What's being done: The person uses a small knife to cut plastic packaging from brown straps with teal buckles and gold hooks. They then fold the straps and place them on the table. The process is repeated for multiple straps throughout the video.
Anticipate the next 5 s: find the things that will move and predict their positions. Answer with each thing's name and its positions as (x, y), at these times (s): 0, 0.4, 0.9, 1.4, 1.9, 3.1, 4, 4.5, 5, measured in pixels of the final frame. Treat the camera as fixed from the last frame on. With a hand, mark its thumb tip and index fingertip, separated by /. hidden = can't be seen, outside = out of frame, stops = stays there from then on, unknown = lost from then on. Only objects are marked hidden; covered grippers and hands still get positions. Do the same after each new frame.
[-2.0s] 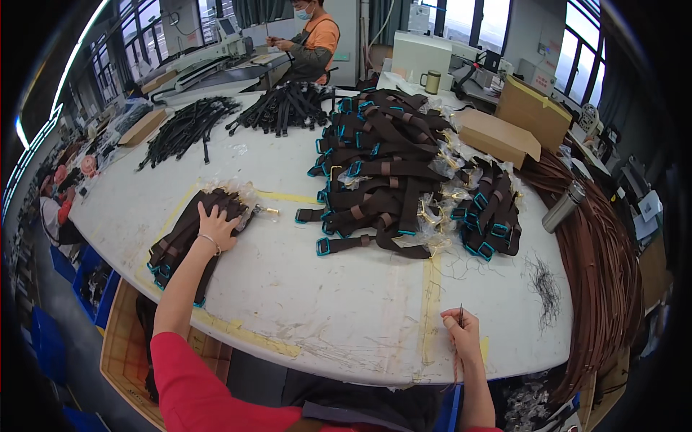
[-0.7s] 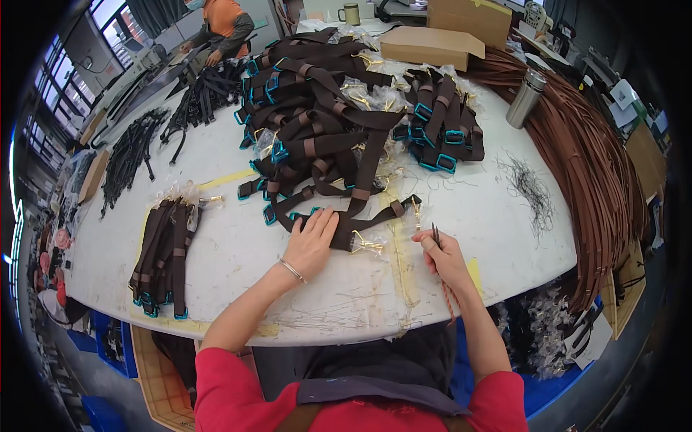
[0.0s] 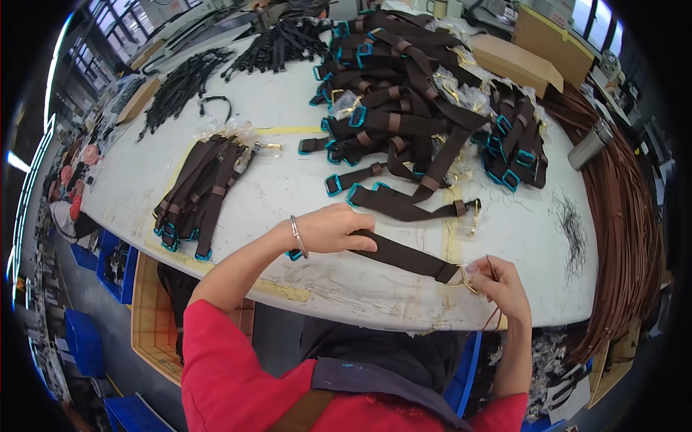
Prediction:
small thread snips with orange cord: (493, 272) (477, 273) (488, 265) (466, 254) (455, 256) (452, 256) (468, 285) (459, 282) (451, 276)
left hand: (371, 246)/(358, 234) (376, 256)/(374, 242) (435, 262)/(437, 252) (437, 250)/(436, 249) (436, 249)/(436, 248) (435, 240)/(431, 243) (441, 257)/(447, 246) (436, 261)/(440, 255) (442, 258)/(451, 251)
right hand: (471, 277)/(473, 269) (465, 273)/(475, 263) (477, 268)/(481, 265) (466, 261)/(467, 250) (454, 266)/(454, 256) (450, 265)/(452, 256) (463, 292)/(472, 281) (454, 288)/(466, 279) (449, 283)/(459, 277)

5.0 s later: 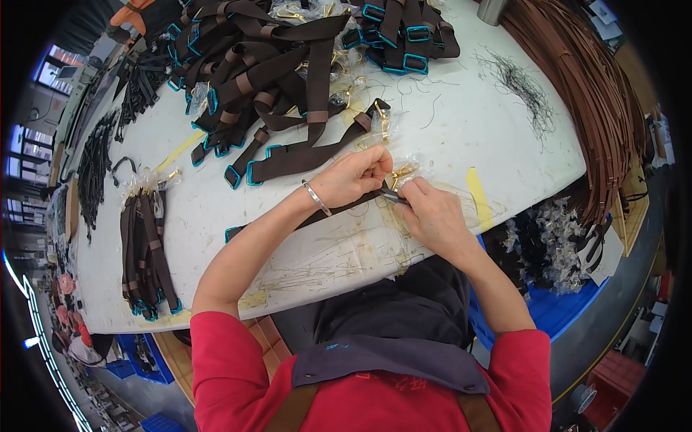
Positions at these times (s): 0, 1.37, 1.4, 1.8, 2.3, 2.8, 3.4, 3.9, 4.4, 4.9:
small thread snips with orange cord: (398, 199) (390, 198) (390, 198) (424, 194) (415, 167) (409, 202) (387, 200) (385, 198) (398, 204) (397, 203)
left hand: (378, 185)/(383, 173) (373, 173)/(369, 169) (373, 163)/(371, 158) (322, 209)/(332, 189) (323, 198)/(317, 194) (356, 195)/(366, 180) (358, 193)/(364, 185) (361, 189)/(374, 181) (361, 190)/(367, 182) (368, 177)/(370, 171)
right hand: (399, 208)/(407, 196) (394, 206)/(401, 201) (394, 206)/(401, 200) (413, 202)/(421, 178) (414, 173)/(421, 164) (408, 209)/(416, 194) (399, 211)/(401, 202) (403, 207)/(401, 199) (399, 216)/(410, 204) (398, 214)/(409, 203)

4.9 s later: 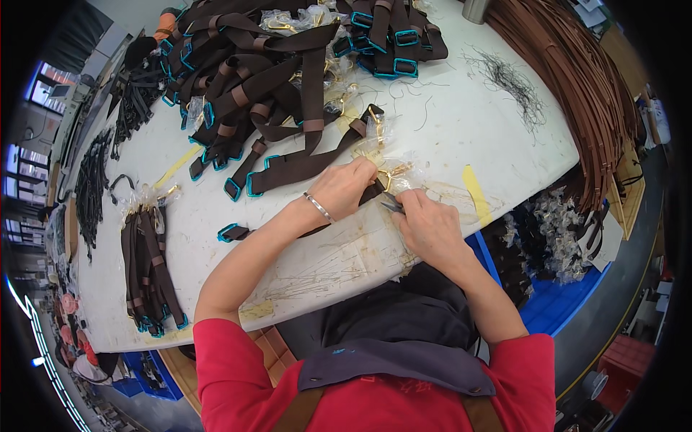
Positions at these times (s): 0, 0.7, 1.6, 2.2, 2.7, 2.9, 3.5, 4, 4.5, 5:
small thread snips with orange cord: (396, 205) (389, 202) (391, 200) (391, 198) (392, 197) (385, 189) (386, 180) stops
left hand: (365, 183)/(367, 177) (374, 182)/(368, 176) (373, 187)/(372, 181) (367, 187)/(375, 177) (370, 165)/(367, 160) (370, 163)/(365, 157) (375, 165)/(373, 160) (374, 163)/(372, 158) (372, 163)/(371, 159) (367, 186)/(357, 169)
right hand: (397, 216)/(407, 205) (403, 215)/(401, 206) (403, 214)/(405, 205) (405, 213)/(404, 204) (396, 209)/(403, 197) (391, 199)/(398, 191) (392, 191)/(398, 186) (399, 193)/(397, 186) (398, 193)/(395, 184) (392, 193)/(396, 185)

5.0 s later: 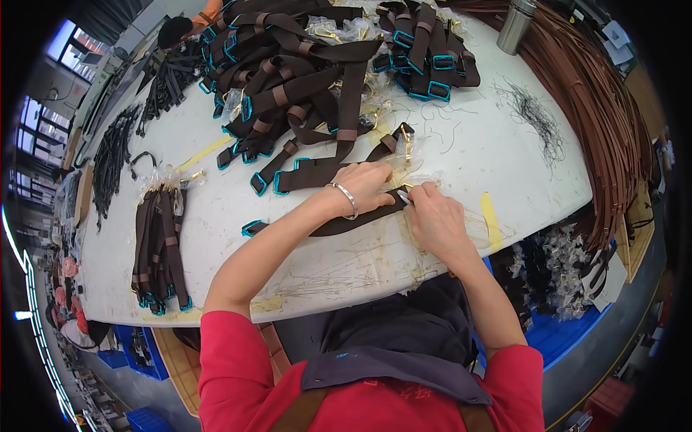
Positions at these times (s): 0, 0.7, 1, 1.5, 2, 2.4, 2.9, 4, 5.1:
small thread snips with orange cord: (407, 199) (404, 200) (401, 200) (399, 199) (399, 197) (401, 198) (425, 189) (435, 204) (391, 232)
brown strap with teal buckle and gold hook: (332, 226) (331, 228) (330, 229) (329, 229) (329, 230) (331, 230) (333, 218) (323, 233) (317, 246)
left hand: (389, 199)/(382, 182) (384, 192)/(381, 185) (383, 187)/(380, 185) (382, 186)/(381, 180) (382, 187)/(380, 180) (383, 185)/(381, 179) (378, 211)/(366, 184) (361, 238)/(358, 215) (338, 255)/(355, 230)
right hand: (412, 209)/(418, 202) (410, 210)/(417, 202) (408, 210)/(415, 203) (406, 209)/(411, 202) (412, 211)/(412, 202) (412, 212)/(412, 201) (430, 196)/(435, 187) (430, 221)/(432, 223) (394, 243)/(377, 233)

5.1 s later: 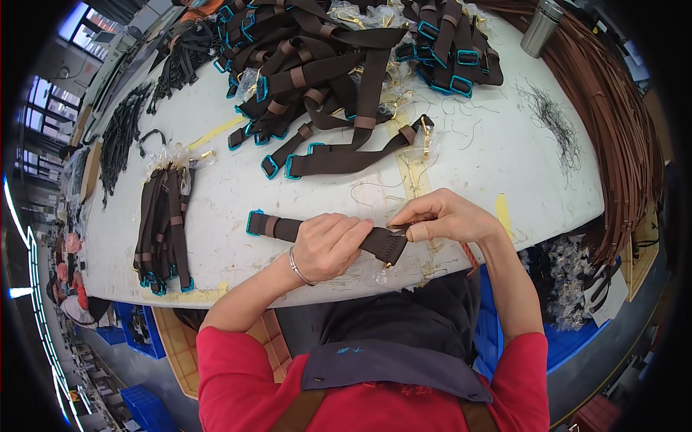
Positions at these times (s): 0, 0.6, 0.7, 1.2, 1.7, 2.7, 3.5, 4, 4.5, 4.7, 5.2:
small thread snips with orange cord: (404, 226) (440, 199) (443, 200) (350, 226) (457, 200) (514, 142) (460, 184) (429, 135) (441, 195) (437, 198) (439, 173)
brown strap with teal buckle and gold hook: (328, 234) (327, 230) (326, 229) (275, 182) (315, 203) (340, 231) stops
brown strap with teal buckle and gold hook: (372, 86) (372, 86) (372, 86) (372, 86) (372, 86) (371, 80) (327, 3) (344, 124) (331, 203) stops
left hand: (349, 245)/(369, 221) (344, 236)/(363, 214) (343, 235)/(363, 212) (291, 186)/(299, 167) (360, 188)/(363, 164) (363, 123)/(347, 114) outside (341, 123)/(356, 129) (335, 197)/(326, 190) (360, 191)/(354, 185) (392, 182)/(390, 181)
right hand: (407, 237)/(390, 226) (409, 220)/(395, 188) (408, 224)/(396, 185) (362, 218)/(353, 193) (470, 190)/(468, 166) (504, 136)/(496, 135) (448, 181)/(442, 169) (398, 160)/(399, 121) (437, 203)/(430, 182) (436, 204)/(429, 184) (432, 186)/(431, 162)

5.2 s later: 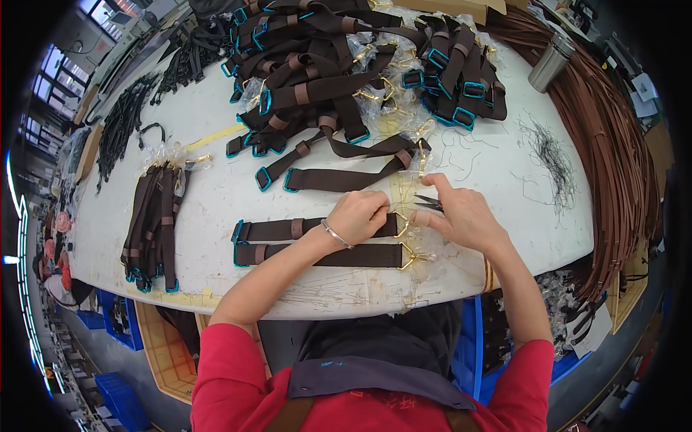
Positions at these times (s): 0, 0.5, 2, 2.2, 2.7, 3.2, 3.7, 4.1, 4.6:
small thread snips with orange cord: (432, 204) (409, 203) (404, 211) (401, 211) (399, 208) (419, 217) (433, 245) (420, 238) (416, 228)
brown strap with teal buckle and gold hook: (321, 228) (323, 225) (325, 221) (325, 222) (324, 226) (330, 224) (336, 219) (333, 222) (329, 222)
left hand: (384, 209)/(383, 207) (382, 205)/(381, 204) (377, 192)/(377, 201) (377, 192)/(376, 203) (377, 192)/(376, 202) (379, 181)/(378, 190) (429, 188)/(423, 179) (383, 218)/(388, 207) (386, 213)/(388, 207)
right hand: (423, 217)/(426, 192) (418, 216)/(405, 201) (412, 220)/(399, 211) (410, 220)/(399, 210) (404, 219)/(396, 211) (433, 228)/(425, 213) (428, 255)/(430, 238) (419, 246)/(419, 236) (414, 239)/(419, 222)

